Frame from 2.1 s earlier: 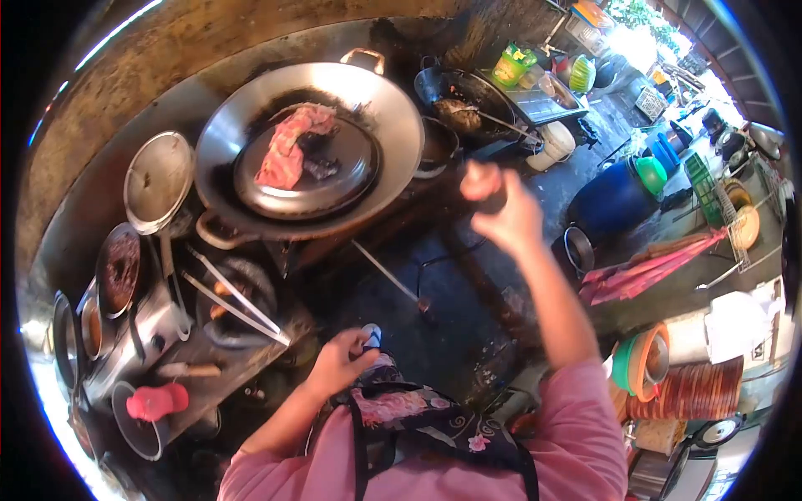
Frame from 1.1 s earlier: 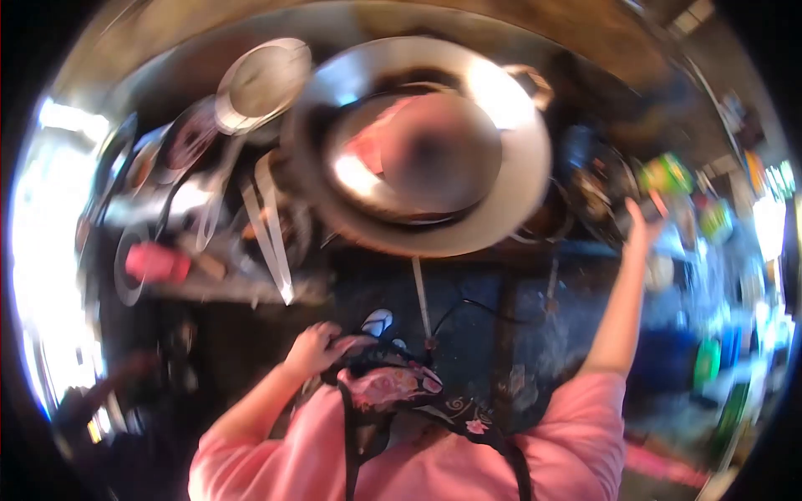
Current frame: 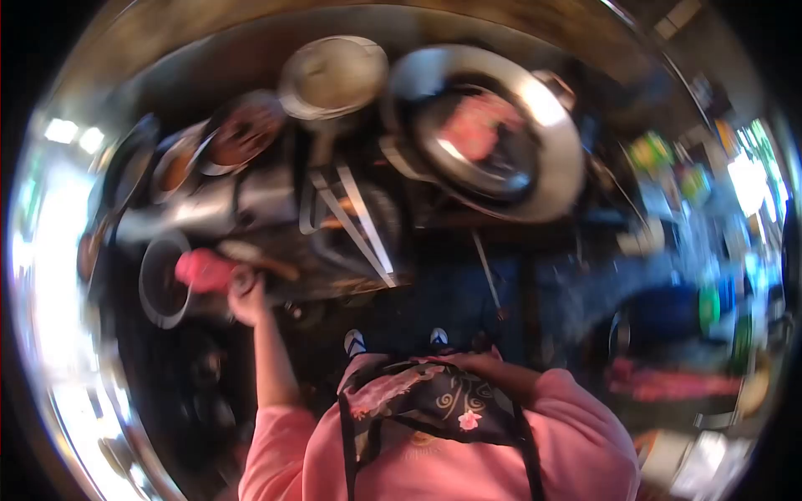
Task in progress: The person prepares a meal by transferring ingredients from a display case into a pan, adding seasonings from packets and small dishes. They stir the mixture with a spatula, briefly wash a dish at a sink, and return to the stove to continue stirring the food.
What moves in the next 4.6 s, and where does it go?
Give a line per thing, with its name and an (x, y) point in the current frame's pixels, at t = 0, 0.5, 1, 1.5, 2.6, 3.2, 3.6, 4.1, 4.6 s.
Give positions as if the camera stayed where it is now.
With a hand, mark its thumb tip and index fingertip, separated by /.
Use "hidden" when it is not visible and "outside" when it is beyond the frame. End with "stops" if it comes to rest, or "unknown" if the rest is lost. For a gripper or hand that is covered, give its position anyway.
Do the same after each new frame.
small seasoning shaker: (244, 281) (257, 268) stops
metal tongs: (358, 225) (358, 225) (358, 225) (358, 225) (409, 215) (271, 120) (303, 113) (279, 118) (286, 104)
left hand: (257, 276)/(241, 277) (329, 321)/(311, 322) (383, 340)/(365, 333) (342, 317)/(327, 313) (132, 227)/(133, 209) (155, 318)/(151, 303) (159, 335)/(154, 322) (164, 322)/(159, 308) (166, 321)/(161, 308)
right hand: (434, 375)/(431, 367) (590, 265)/(594, 268) (583, 257)/(593, 243) (516, 306)/(516, 298) (414, 287)/(422, 266) (290, 144)/(278, 129) (302, 132)/(303, 113) (303, 133)/(294, 118) (307, 120)/(301, 104)

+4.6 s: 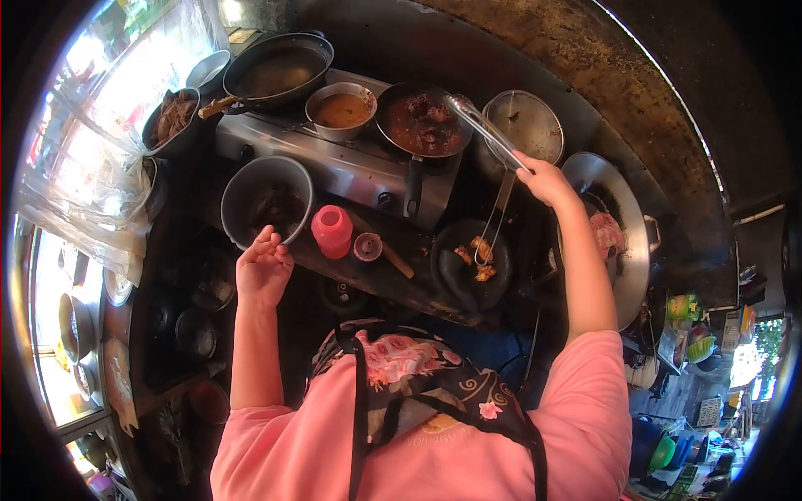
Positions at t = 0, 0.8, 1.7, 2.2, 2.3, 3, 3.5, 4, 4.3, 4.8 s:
metal tongs: (489, 135) (471, 137) (469, 134) (518, 147) (547, 162) (558, 479) outside outside outside outside
small frying pan with black handle: (421, 120) (421, 120) (423, 121) (448, 117) (465, 126) (555, 369) (526, 462) (526, 491) (532, 500) outside
left hand: (267, 244)/(269, 227) (282, 243)/(285, 226) (431, 183)/(428, 187) (440, 208)/(433, 208) (449, 226)/(442, 224) (481, 444)/(478, 438) (462, 490)/(463, 486) (484, 497)/(486, 493) (497, 500)/(500, 497) outside
right hand: (518, 172)/(514, 153) (486, 160)/(484, 143) (499, 175)/(497, 156) (543, 195)/(539, 175) (564, 218)/(564, 195) outside/(557, 499) outside outside outside outside

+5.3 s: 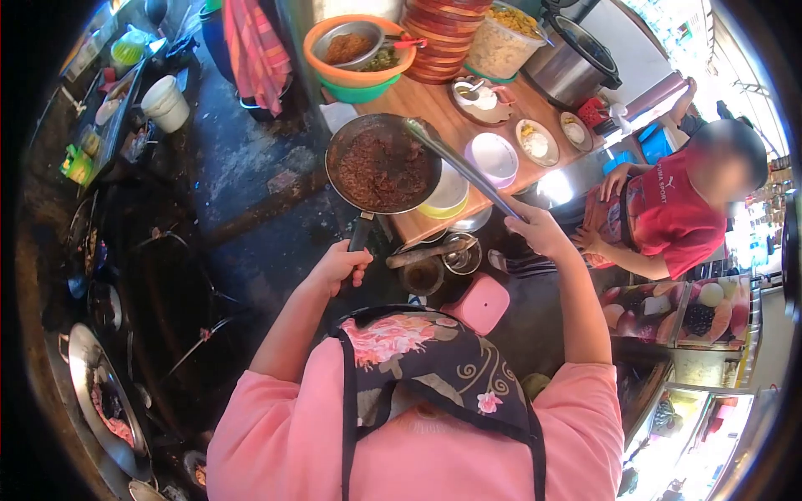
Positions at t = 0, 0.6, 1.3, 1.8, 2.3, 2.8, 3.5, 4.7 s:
metal tongs: (466, 172) (533, 117) (517, 120) (520, 126) (522, 130) (509, 111) (210, 362) outside
small frying pan with black handle: (383, 163) (446, 117) (433, 124) (440, 124) (439, 123) (401, 132) (223, 469) outside
left hand: (370, 257)/(363, 255) (438, 191)/(431, 192) (435, 205)/(428, 204) (440, 203)/(433, 202) (438, 202)/(432, 201) (418, 227)/(409, 226) (314, 493)/(312, 493) outside
right hand: (508, 222)/(501, 196) (562, 162)/(559, 142) (532, 151)/(531, 139) (530, 153)/(530, 143) (533, 155)/(532, 147) (530, 164)/(527, 148) (266, 385)/(249, 369) outside

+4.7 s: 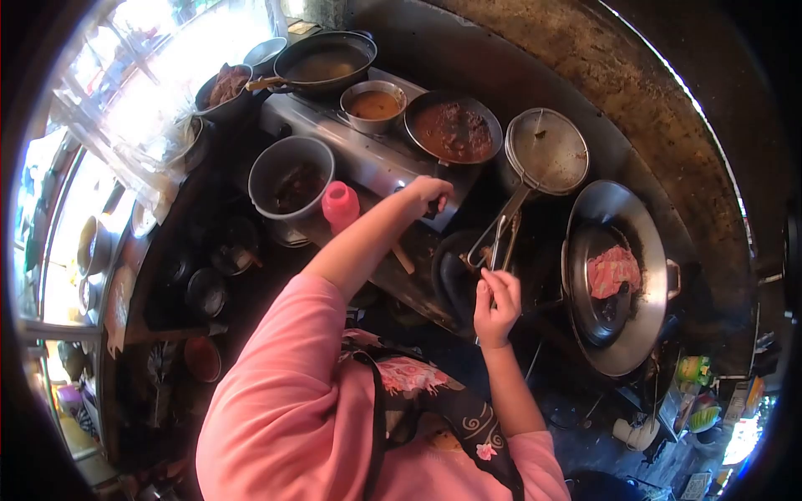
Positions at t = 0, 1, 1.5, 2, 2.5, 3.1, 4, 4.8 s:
pink plastic bottle: (340, 205) (352, 196) (382, 160) (378, 153) (359, 169) (341, 189) stops
small metal ladle: hidden (367, 102) (430, 102) (495, 119) (381, 91) (402, 91) (377, 102) (406, 82)
left hand: (452, 191)/(448, 195) (348, 204)/(336, 177) (386, 154)/(380, 142) (391, 148)/(385, 140) (359, 186)/(348, 154) (348, 208)/(333, 175) (280, 225)/(263, 208) (277, 281)/(274, 270)
right hand: (482, 282)/(485, 271) (372, 112)/(370, 109) (447, 121)/(444, 120) (496, 149)/(502, 144) (399, 109)/(403, 107) (435, 111)/(432, 109) (400, 112)/(399, 110) (427, 121)/(425, 111)

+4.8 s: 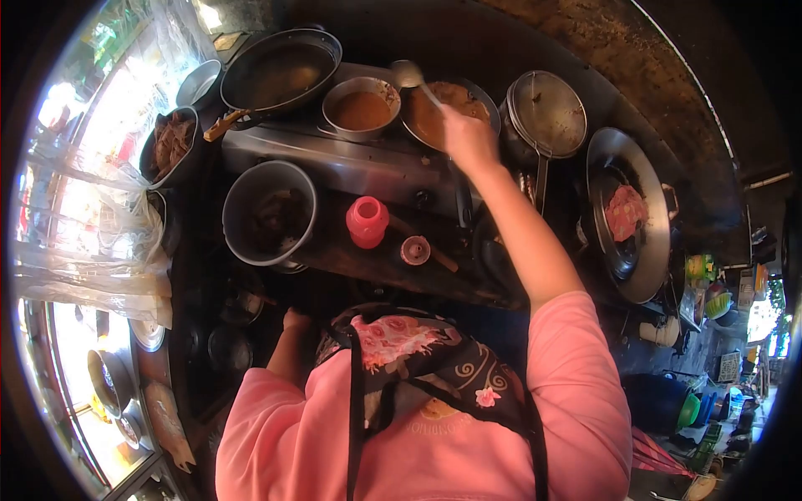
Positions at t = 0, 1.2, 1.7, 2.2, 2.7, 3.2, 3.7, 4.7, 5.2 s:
small metal ladle: (420, 85) (412, 104) (482, 140) hidden hidden hidden hidden hidden hidden
white tap handle: hidden hidden hidden hidden (732, 268) (732, 268) (732, 268) (726, 257) (722, 253)
left hand: (309, 317)/(300, 307) (309, 324)/(308, 318) (332, 312)/(330, 309) (478, 359)/(475, 352) (569, 380)/(566, 373) (608, 360)/(606, 355) (657, 353)/(655, 347) (703, 313)/(701, 310) (709, 282)/(707, 279)
right hand: (455, 126)/(447, 115) (431, 134)/(427, 127) (518, 287)/(524, 260) (568, 461)/(579, 450) (615, 429)/(620, 421) (647, 416)/(648, 413) (695, 372)/(696, 368) (729, 260)/(727, 260) (712, 261)/(713, 261)

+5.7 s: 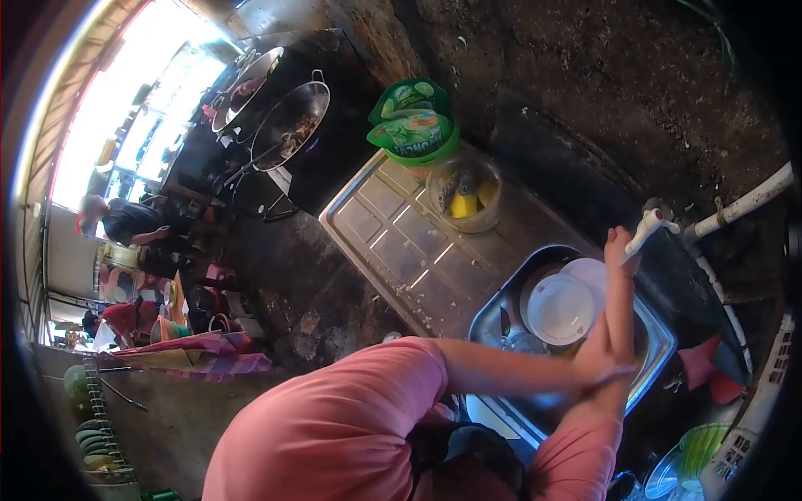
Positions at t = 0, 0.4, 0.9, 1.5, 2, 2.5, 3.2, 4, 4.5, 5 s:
long-handled metal wok ladle: (257, 159) (257, 159) (257, 159) (257, 159) (258, 160) (292, 135) (296, 133) (295, 114) (286, 121) (288, 137)
left hand: (630, 332)/(617, 299) (636, 254)/(633, 253) (412, 259)/(410, 260) (249, 373)/(250, 379) (264, 391)/(265, 396) (244, 304)/(245, 307) (259, 210)/(260, 207) (236, 220)/(240, 218) (137, 212)/(138, 212) (111, 194)/(115, 203)
right hand: (609, 233)/(611, 237) (621, 254)/(622, 246) (671, 250)/(682, 226) (262, 223)/(280, 223) (228, 192)/(230, 180) (264, 145)/(266, 139) (266, 152)/(268, 148) (255, 110)/(261, 109) (246, 116)/(251, 110) (248, 126)/(253, 122)

